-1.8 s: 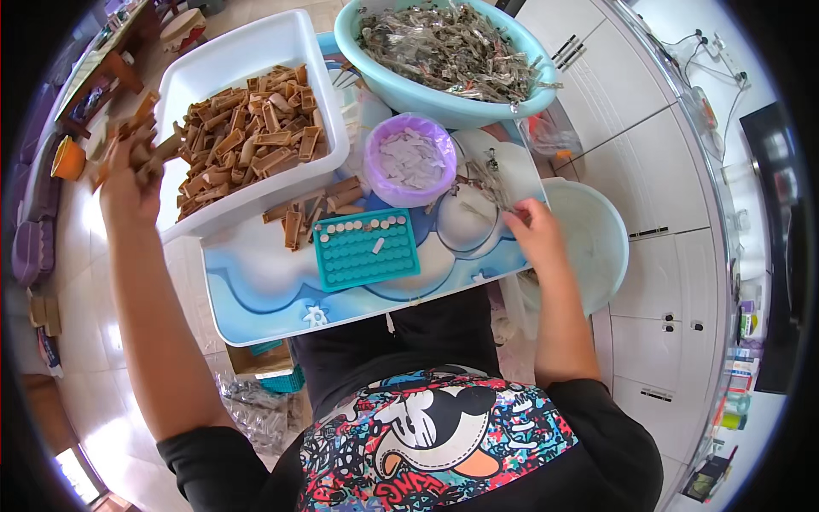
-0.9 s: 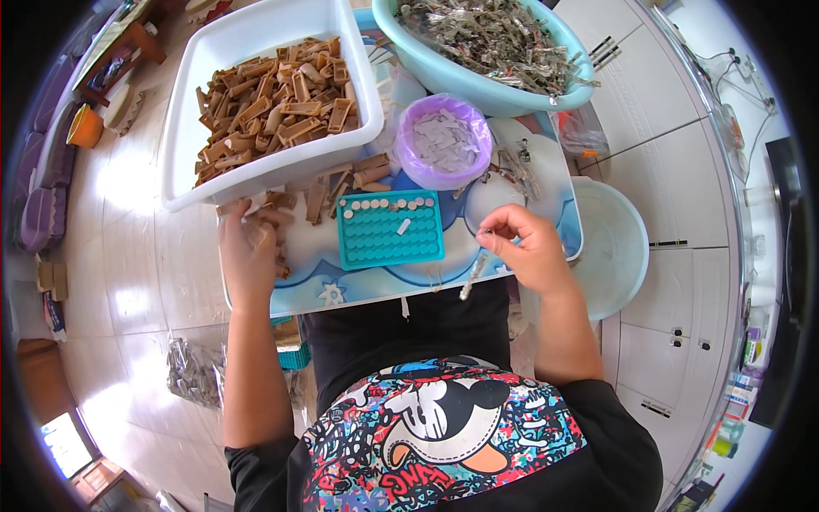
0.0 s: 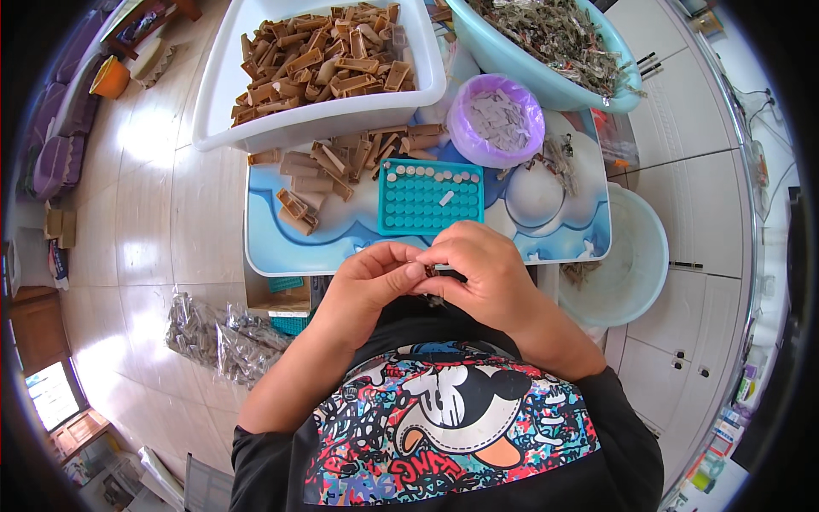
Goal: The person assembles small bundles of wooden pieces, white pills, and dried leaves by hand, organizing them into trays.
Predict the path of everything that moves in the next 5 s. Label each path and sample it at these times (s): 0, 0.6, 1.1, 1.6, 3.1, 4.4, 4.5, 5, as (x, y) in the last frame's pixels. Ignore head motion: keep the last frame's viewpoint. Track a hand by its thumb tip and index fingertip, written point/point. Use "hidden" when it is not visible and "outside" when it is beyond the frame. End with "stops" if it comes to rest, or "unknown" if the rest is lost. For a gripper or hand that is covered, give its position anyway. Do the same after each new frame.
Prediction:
LED wire light with circuit board: (430, 273) (426, 265) (429, 256) (427, 252) (446, 267) (420, 271) (423, 271) (419, 261)
brown plastic battery case shell: hidden hidden hidden hidden (292, 238) (406, 244) (403, 246) (421, 270)
left hand: (410, 262)/(421, 256) (421, 267)/(416, 257) (429, 270)/(422, 258) (429, 268)/(422, 256) (290, 238)/(267, 236) (395, 245)/(404, 228) (379, 233)/(398, 223) (406, 248)/(433, 235)
right hand: (425, 282)/(429, 253) (436, 268)/(435, 251) (446, 251)/(451, 243) (442, 259)/(447, 250) (451, 256)/(452, 253) (426, 263)/(431, 257) (428, 262)/(433, 256) (431, 247)/(434, 239)

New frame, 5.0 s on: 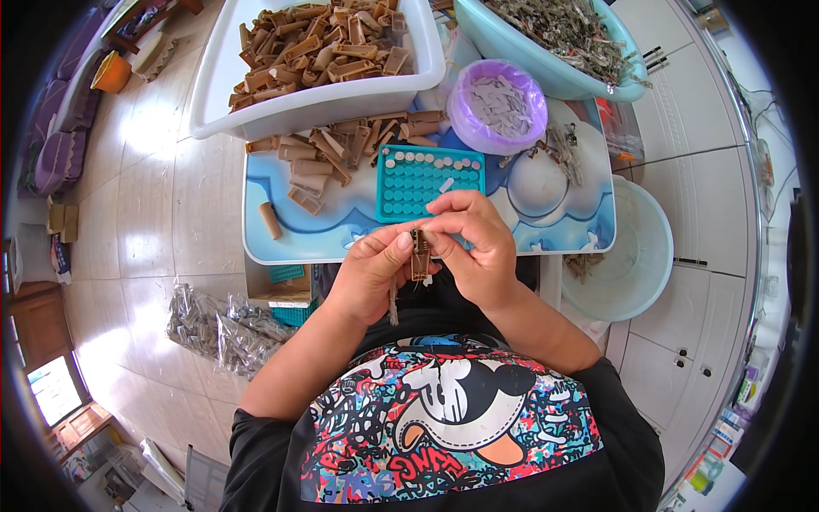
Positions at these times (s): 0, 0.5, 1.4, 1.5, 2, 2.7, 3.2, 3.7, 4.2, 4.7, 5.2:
LED wire light with circuit board: (417, 248) (415, 248) (409, 237) (408, 234) (406, 232) (419, 262) (408, 225) (397, 222) (383, 220) stops
brown plastic battery case shell: (420, 257) (417, 256) (409, 237) (408, 234) (405, 232) (419, 269) (409, 233) (397, 229) (384, 227) stops
left hand: (403, 235)/(432, 223) (408, 235)/(427, 220) (396, 221)/(406, 208) (394, 216)/(400, 205) (396, 218)/(400, 209) (412, 254)/(425, 246) (397, 216)/(411, 208) (385, 216)/(398, 205) (371, 214)/(385, 202) stops
right hand: (429, 234)/(432, 226) (434, 239)/(431, 232) (410, 269)/(433, 231) (415, 269)/(432, 235) (414, 265)/(414, 251) (443, 225)/(446, 220) (463, 174)/(467, 168) (410, 222)/(407, 215) (391, 156)/(402, 149) (392, 209)/(398, 203) (393, 211)/(396, 205)

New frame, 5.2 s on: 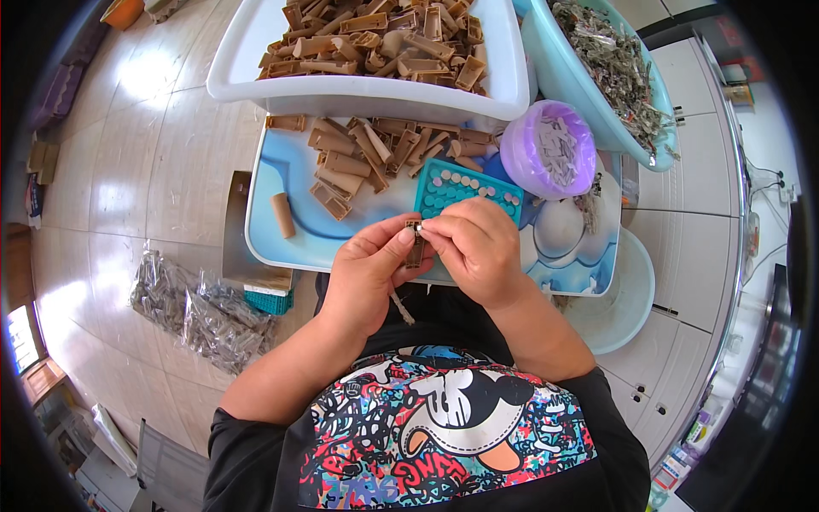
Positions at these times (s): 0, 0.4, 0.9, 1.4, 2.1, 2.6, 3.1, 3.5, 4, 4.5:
LED wire light with circuit board: (413, 237) (414, 236) (414, 234) (406, 242) (384, 310) (383, 315) hidden hidden hidden (409, 305)
brown plastic battery case shell: (413, 244) (412, 244) (413, 242) (406, 247) (392, 255) (385, 252) (406, 267) (396, 256) (401, 263) (392, 261)
brown plastic cover shell: hidden hidden hidden hidden hidden (409, 180) (445, 267) (432, 313) (418, 321) (455, 344)
silver button battery: (436, 182) (436, 182) (423, 214) hidden hidden hidden hidden hidden hidden hidden
left hand: (405, 229)/(417, 220) (404, 228)/(417, 217) (404, 227)/(418, 218) (403, 228)/(416, 219) (387, 230)/(402, 231) (375, 224)/(393, 225) (409, 239)/(417, 240) (397, 242)/(397, 230) (395, 237)/(400, 229) (379, 229)/(395, 221)
right hand: (429, 233)/(436, 228) (438, 212)/(441, 202) (433, 212)/(443, 207) (421, 233)/(425, 231) (408, 167)/(408, 127) (410, 195)/(425, 180) (435, 284)/(451, 254) (424, 338)/(419, 306) (413, 347)/(399, 306) (458, 369)/(439, 321)

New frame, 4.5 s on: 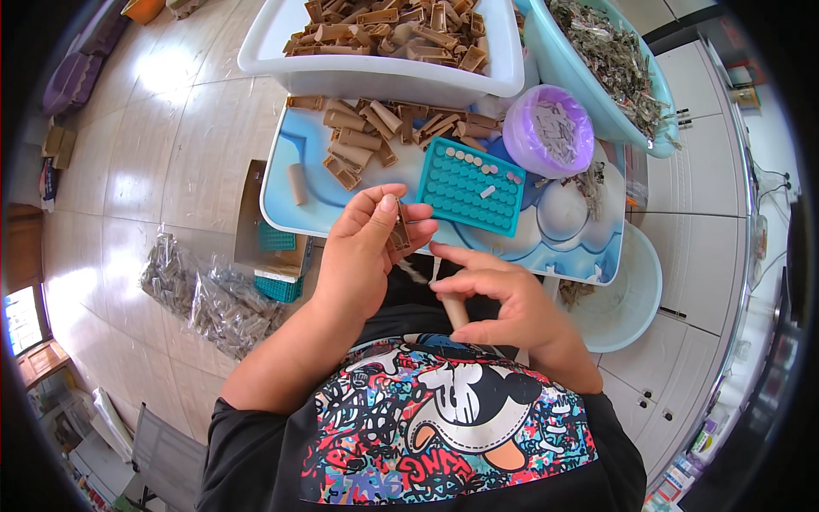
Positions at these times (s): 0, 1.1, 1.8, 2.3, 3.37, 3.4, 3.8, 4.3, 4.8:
LED wire light with circuit board: (412, 271) (416, 301) hidden hidden (408, 307) (407, 307) (414, 302) stops
brown plastic battery case shell: (397, 228) (416, 248) (441, 246) (458, 249) (430, 238) stops
brown plastic cover shell: (456, 311) (428, 247) (445, 243) (459, 245) (433, 236) stops
small white plastic tab: (488, 192) (488, 192) (488, 192) (488, 192) (515, 195) (513, 198) (485, 218) (460, 229) (454, 230)
left hand: (386, 196)/(401, 191) (388, 194)/(450, 222) (445, 254)/(426, 193) (453, 266)/(448, 243) (420, 215)/(445, 207) (421, 215)/(446, 209) (430, 219)/(448, 219) (429, 218)/(439, 211) (428, 219)/(443, 209)
right hand: (458, 338)/(441, 287) (423, 278)/(437, 235) (464, 260)/(468, 212) (484, 250)/(472, 228) (512, 214)/(535, 168) (517, 210)/(537, 167) (497, 212)/(496, 199) (469, 232)/(471, 221) (467, 240)/(467, 227)

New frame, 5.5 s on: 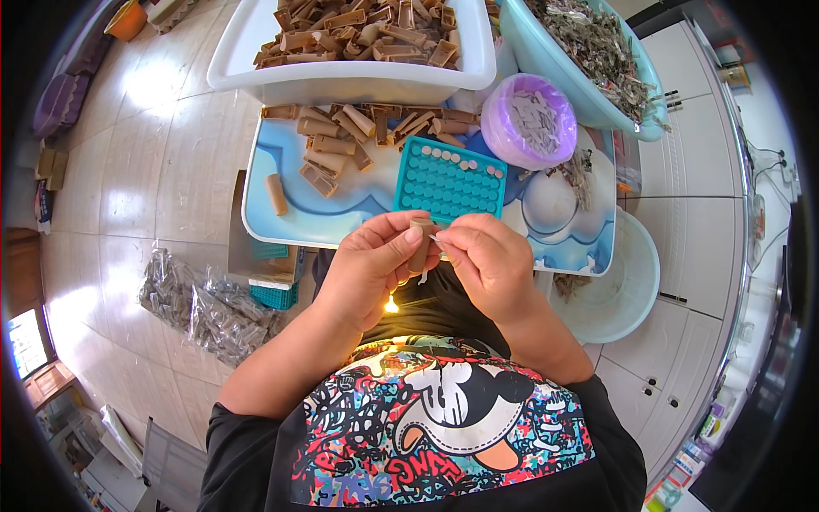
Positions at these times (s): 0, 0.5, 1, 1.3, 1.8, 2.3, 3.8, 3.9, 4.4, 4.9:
LED wire light with circuit board: (390, 305) (398, 297) (401, 302) (399, 306) (410, 303) hidden hidden hidden hidden hidden
brown plastic battery case shell: (418, 244) (423, 249) (423, 250) (424, 251) (424, 254) (439, 241) hidden hidden hidden hidden
brown plastic cover shell: (420, 244) (424, 249) (424, 250) (425, 251) (426, 254) (439, 239) hidden hidden hidden hidden
brown plastic battery case shell: hidden hidden hidden hidden hidden hidden (368, 191) (384, 203) hidden hidden
left hand: (415, 225)/(427, 216) (422, 232)/(437, 226) (421, 232)/(434, 227) (424, 235)/(436, 229) (421, 236)/(432, 233) (417, 247)/(425, 219) (370, 201)/(359, 177) (393, 212)/(383, 181) (469, 269)/(474, 274) (456, 266)/(466, 266)
right hand: (446, 245)/(449, 235) (446, 244)/(452, 238) (443, 242)/(452, 238) (441, 240)/(450, 237) (434, 248)/(446, 235) (445, 254)/(459, 231) (582, 201)/(590, 194) (577, 195)/(584, 186) (628, 191)/(627, 186) (619, 230)/(626, 219)

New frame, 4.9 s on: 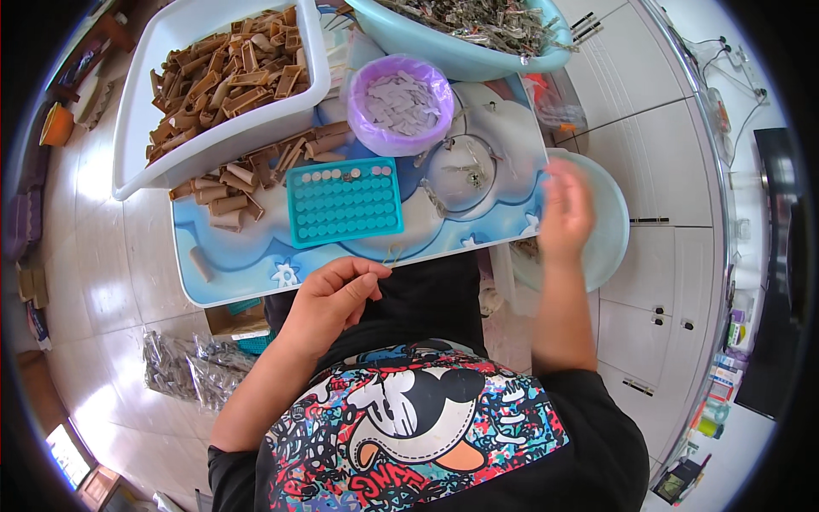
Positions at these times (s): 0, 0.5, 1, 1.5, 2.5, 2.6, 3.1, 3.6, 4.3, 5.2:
LED wire light with circuit board: hidden hidden (558, 234) (437, 262) (349, 272) (347, 271) (353, 266) (355, 273) (370, 269) (345, 284)
brown plastic battery case shell: hidden hidden hidden hidden (318, 284) (319, 284) hidden hidden (321, 286) (341, 290)
right hand: (550, 179)/(554, 163) (523, 208)/(526, 205) (568, 215)/(567, 216) (450, 277)/(437, 266) (397, 280)/(403, 275) (383, 310)/(391, 303) (383, 264)/(380, 252) (370, 273)/(362, 263) (385, 254)/(380, 247) (351, 268)/(346, 260)

